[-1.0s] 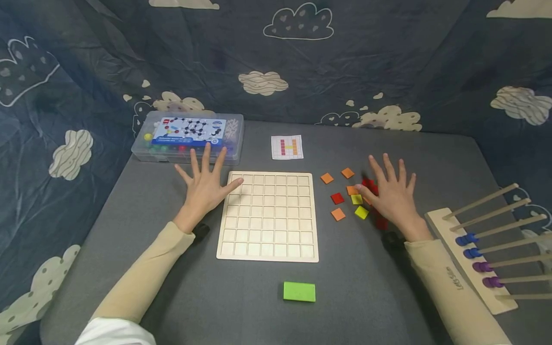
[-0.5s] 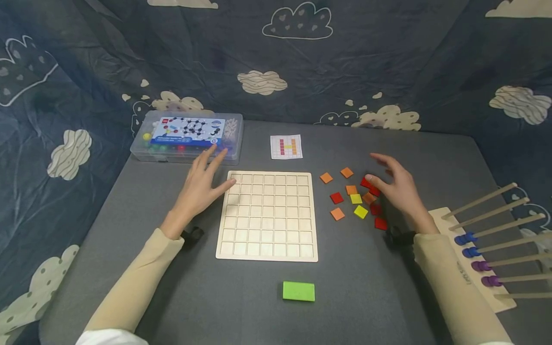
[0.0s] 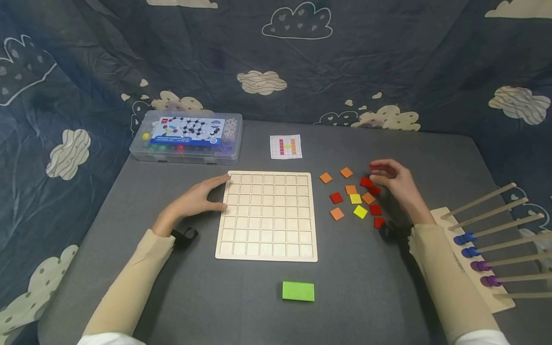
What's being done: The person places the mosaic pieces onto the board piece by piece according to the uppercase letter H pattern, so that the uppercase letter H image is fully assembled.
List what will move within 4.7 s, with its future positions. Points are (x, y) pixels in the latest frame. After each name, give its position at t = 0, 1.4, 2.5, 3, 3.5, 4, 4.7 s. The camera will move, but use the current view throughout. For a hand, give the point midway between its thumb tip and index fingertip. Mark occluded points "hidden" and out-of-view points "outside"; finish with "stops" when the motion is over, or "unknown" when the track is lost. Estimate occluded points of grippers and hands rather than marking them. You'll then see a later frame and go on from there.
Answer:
red square tile: (367, 182) (364, 183) (261, 185) (257, 188) stops
right hand: (375, 169) (370, 177) (271, 181) (266, 185) (300, 178) (363, 175) (382, 184)

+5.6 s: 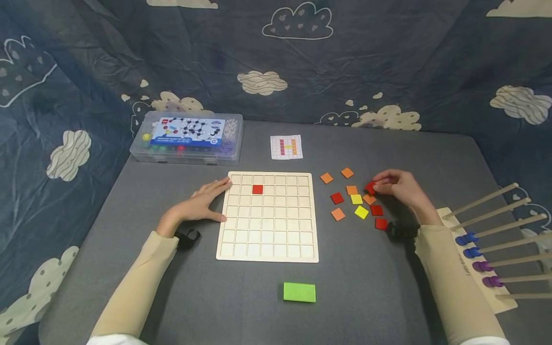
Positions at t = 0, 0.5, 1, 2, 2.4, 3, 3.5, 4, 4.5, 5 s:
red square tile: (372, 188) (315, 188) (263, 197) (257, 200) stops
red square tile: (337, 198) (337, 198) (337, 198) (337, 198) (337, 198) (337, 198) (338, 198) (317, 196) (265, 205) (256, 211)
right hand: (378, 184) (322, 183) (272, 192) (288, 188) (335, 184) (346, 192) (344, 197) (322, 192) (274, 202) (265, 207)

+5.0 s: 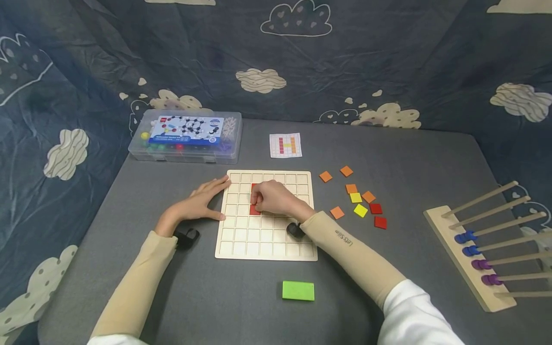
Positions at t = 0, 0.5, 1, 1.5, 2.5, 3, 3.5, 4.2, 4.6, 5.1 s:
red square tile: (376, 208) (376, 208) (376, 208) (376, 208) (376, 206) (324, 204) (265, 216) (254, 221) stops
right hand: (264, 206) (288, 196) (359, 188) (383, 194) (381, 202) (330, 199) (274, 212) (266, 215) (309, 205) (378, 202)

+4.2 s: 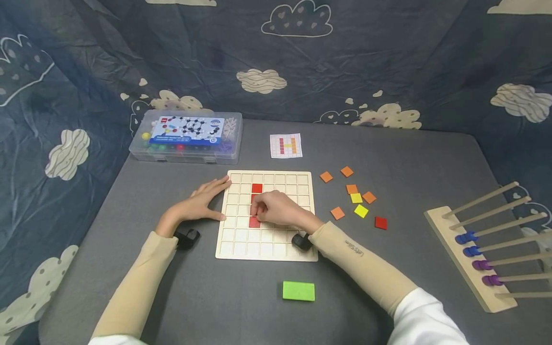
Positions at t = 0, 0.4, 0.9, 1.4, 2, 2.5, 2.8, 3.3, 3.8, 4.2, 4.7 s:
red square tile: (380, 222) (380, 222) (380, 222) (380, 222) (381, 224) (339, 216) (287, 219) (254, 234) stops
right hand: (267, 216) (309, 206) (378, 203) (386, 213) (386, 220) (345, 212) (295, 214) (263, 228) (272, 221) (314, 198) (368, 184)

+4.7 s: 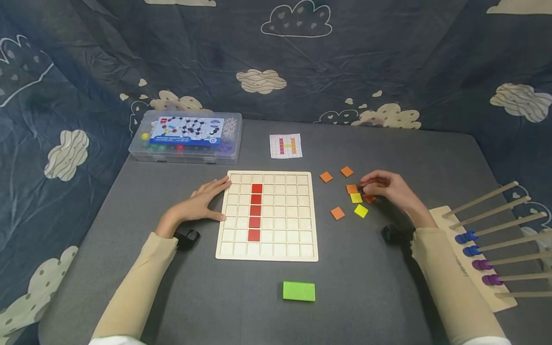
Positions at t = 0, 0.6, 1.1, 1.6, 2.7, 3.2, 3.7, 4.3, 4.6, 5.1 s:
yellow square tile: (356, 198) (356, 198) (356, 198) (338, 193) (267, 210) stops
yellow square tile: (361, 211) (361, 211) (361, 211) (361, 211) (361, 211) (361, 211) (361, 211) (361, 211) (361, 211) (342, 206)
right hand: (368, 184) (366, 194) (364, 198) (345, 190) (277, 205) (304, 196) (364, 193) (367, 207) (367, 209) (348, 203)

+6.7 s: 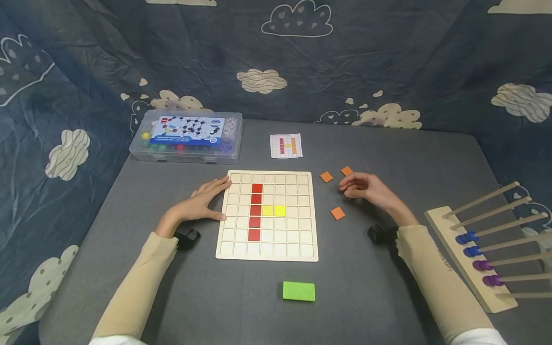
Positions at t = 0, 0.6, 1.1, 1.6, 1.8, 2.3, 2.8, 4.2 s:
orange square tile: (370, 198) (370, 198) (372, 198) (354, 194) (331, 189) (293, 188) stops
right hand: (348, 188) (376, 190) (377, 197) (359, 190) (338, 185) (300, 184) (301, 184) (344, 206)

